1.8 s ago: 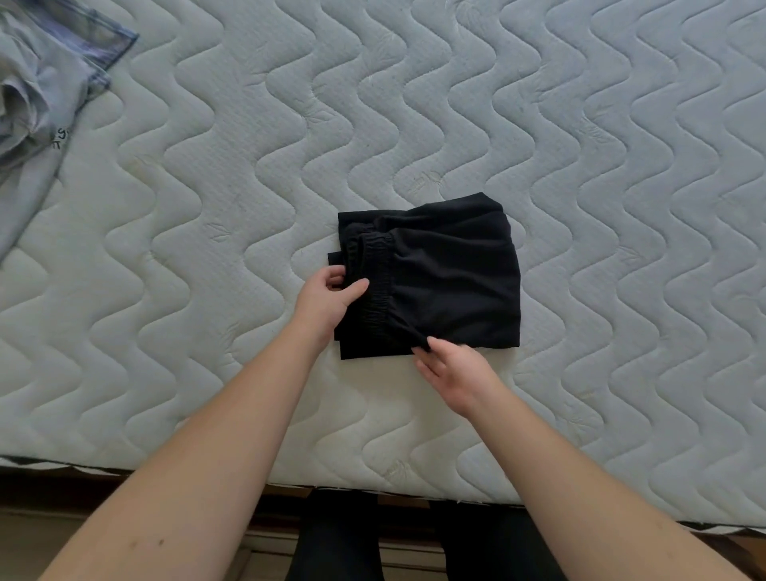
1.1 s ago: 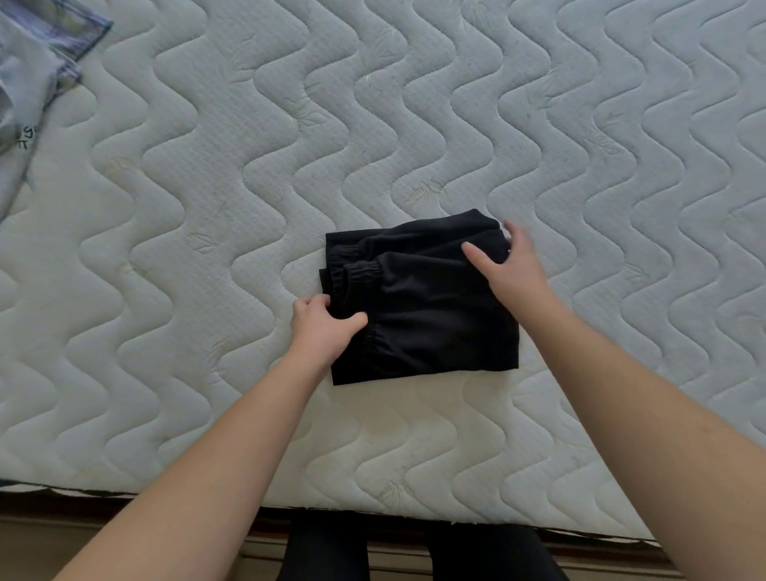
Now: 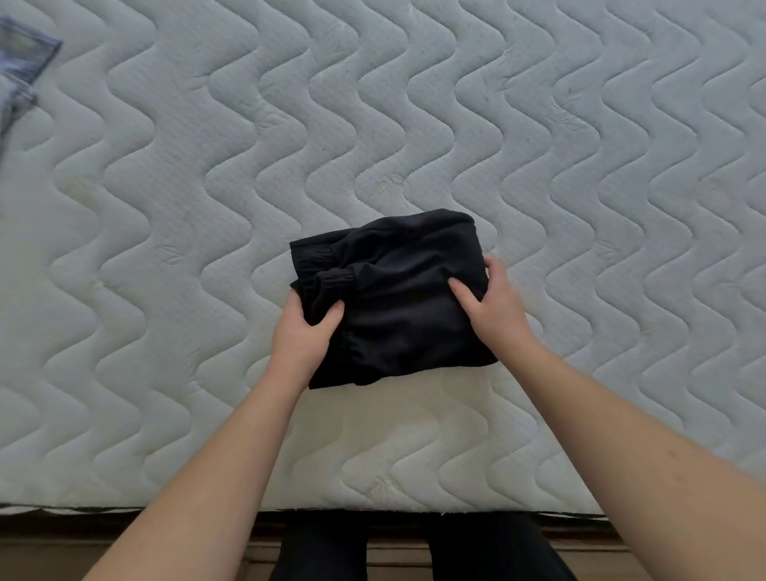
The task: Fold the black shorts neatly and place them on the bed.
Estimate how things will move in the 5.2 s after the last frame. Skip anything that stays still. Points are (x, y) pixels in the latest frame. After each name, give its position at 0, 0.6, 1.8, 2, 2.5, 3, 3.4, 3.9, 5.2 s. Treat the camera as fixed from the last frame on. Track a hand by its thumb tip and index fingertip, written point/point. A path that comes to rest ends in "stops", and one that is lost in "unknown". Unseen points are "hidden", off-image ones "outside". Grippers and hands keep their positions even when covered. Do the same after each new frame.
black shorts: (394, 300) outside hidden hidden hidden hidden hidden hidden hidden
left hand: (342, 299)/(324, 280) outside/(593, 435) unknown
right hand: (450, 280)/(469, 264) outside unknown

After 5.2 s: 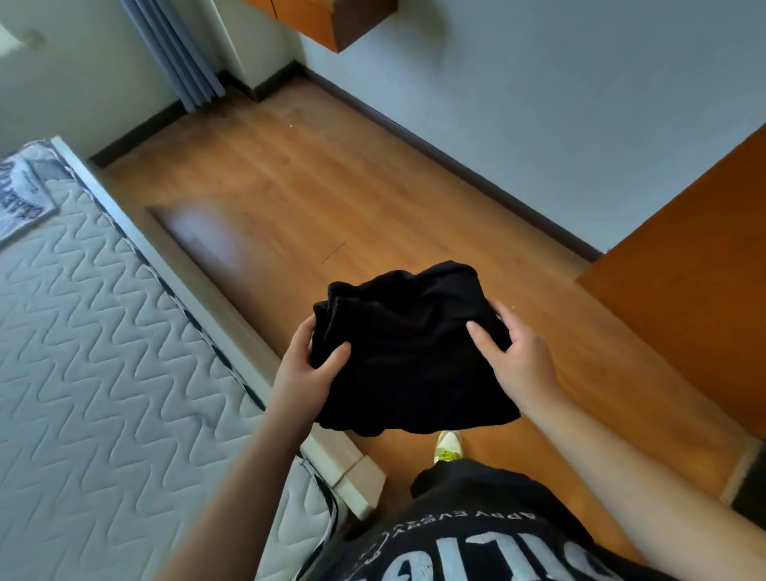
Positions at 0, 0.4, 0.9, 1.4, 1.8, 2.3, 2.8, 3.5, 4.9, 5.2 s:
black shorts: (410, 351) (416, 312) (371, 256) (213, 174) (187, 108) (131, 43) (38, 30) outside outside outside
left hand: (350, 342)/(336, 312) (355, 307)/(336, 284) (311, 254)/(294, 232) (151, 191)/(134, 172) (128, 98)/(110, 78) (76, 18)/outside outside outside outside outside
right hand: (469, 324)/(482, 296) (471, 280)/(477, 257) (425, 220)/(430, 204) (252, 129)/(264, 122) (227, 85)/(242, 84) (173, 42)/(181, 45) (74, 6)/outside outside outside outside

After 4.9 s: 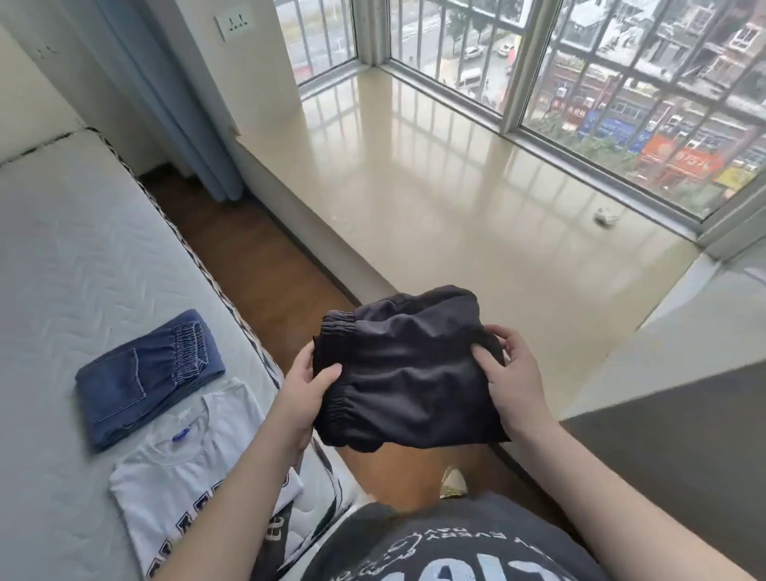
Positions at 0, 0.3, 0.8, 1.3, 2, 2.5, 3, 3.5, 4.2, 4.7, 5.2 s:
black shorts: (409, 371) (354, 327) (228, 311) (151, 315) (121, 344) (153, 375) (147, 380) (151, 376) (140, 373) (149, 376) (149, 376)
left hand: (341, 367)/(335, 341) (297, 334)/(282, 314) (163, 324)/(141, 314) (86, 337)/(58, 331) (58, 365)/(37, 368) (102, 386)/(82, 392) (100, 372)/(89, 383) (94, 365)/(87, 375) (77, 387)/(66, 393) (146, 387)/(121, 396) (192, 359)/(170, 375)
right hand: (474, 342)/(477, 330) (402, 281)/(403, 269) (261, 260)/(259, 251) (180, 267)/(179, 259) (150, 306)/(153, 299) (179, 337)/(185, 331) (154, 346)/(163, 339) (156, 335)/(178, 334) (152, 331)/(149, 323) (136, 369)/(112, 369) (174, 349)/(159, 348)

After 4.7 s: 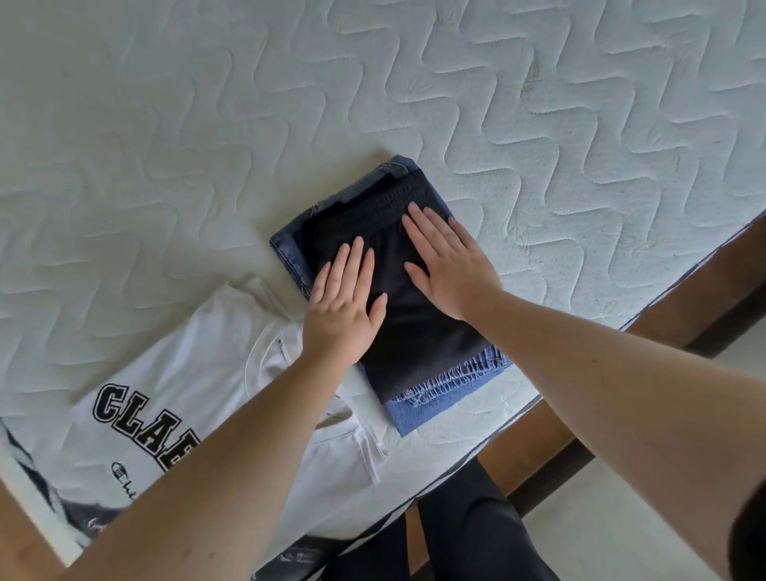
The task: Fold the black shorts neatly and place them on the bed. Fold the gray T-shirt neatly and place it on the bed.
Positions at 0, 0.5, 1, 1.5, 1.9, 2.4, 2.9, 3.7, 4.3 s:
left hand: (377, 295)/(362, 254) (425, 384)/(396, 342) (400, 384)/(392, 353) outside outside unknown
right hand: (412, 264)/(414, 218) (447, 344)/(452, 304) (456, 370)/(458, 318) outside outside unknown

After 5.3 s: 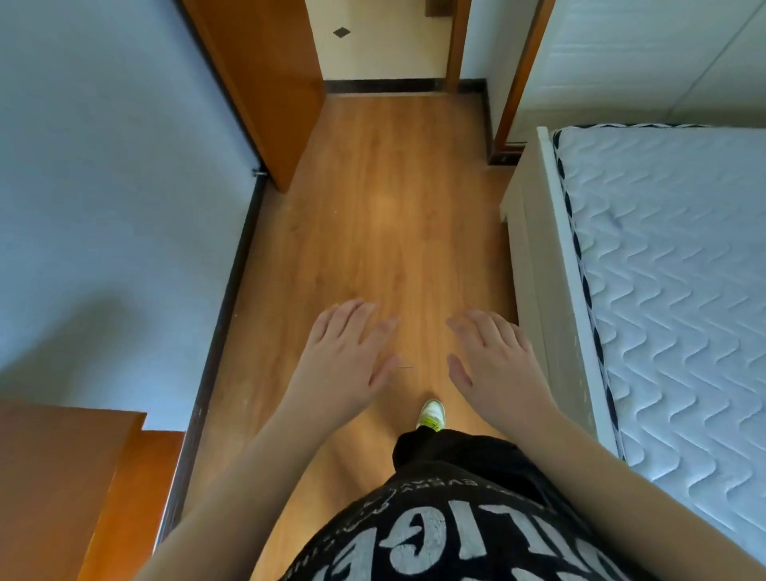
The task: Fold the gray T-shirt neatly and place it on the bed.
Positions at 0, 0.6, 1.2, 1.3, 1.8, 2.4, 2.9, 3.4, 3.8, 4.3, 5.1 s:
left hand: (393, 352)/(387, 323) (382, 164)/(378, 153) (417, 40)/(419, 31) (433, 28)/(434, 22) outside outside outside outside outside outside outside
right hand: (453, 357)/(455, 326) (421, 163)/(423, 150) (441, 46)/(448, 49) (455, 33)/(462, 40) outside outside outside outside outside outside outside

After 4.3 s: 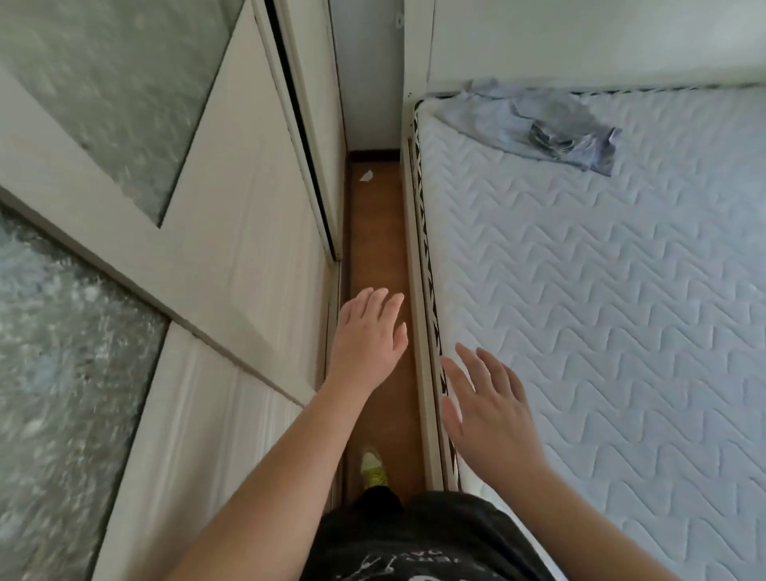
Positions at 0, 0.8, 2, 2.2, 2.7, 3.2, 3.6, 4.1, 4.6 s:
gray T-shirt with plaid collar: (530, 122) (530, 122) (530, 122) (530, 122) (530, 122) (530, 122) (530, 122) (527, 116) (532, 105)
left hand: (400, 325)/(393, 298) (420, 177)/(412, 164) (468, 59)/(473, 52) (475, 50)/(481, 47) (477, 58)/(486, 54) (467, 61)/(482, 58) (450, 74)/(463, 75) (450, 106)/(446, 111) (468, 102)/(466, 100)
right hand: (449, 396)/(452, 363) (453, 200)/(456, 183) (500, 78)/(513, 69) (508, 67)/(522, 58) (513, 59)/(528, 51) (496, 66)/(512, 63) (469, 76)/(484, 77) (464, 95)/(479, 97) (471, 96)/(477, 108)

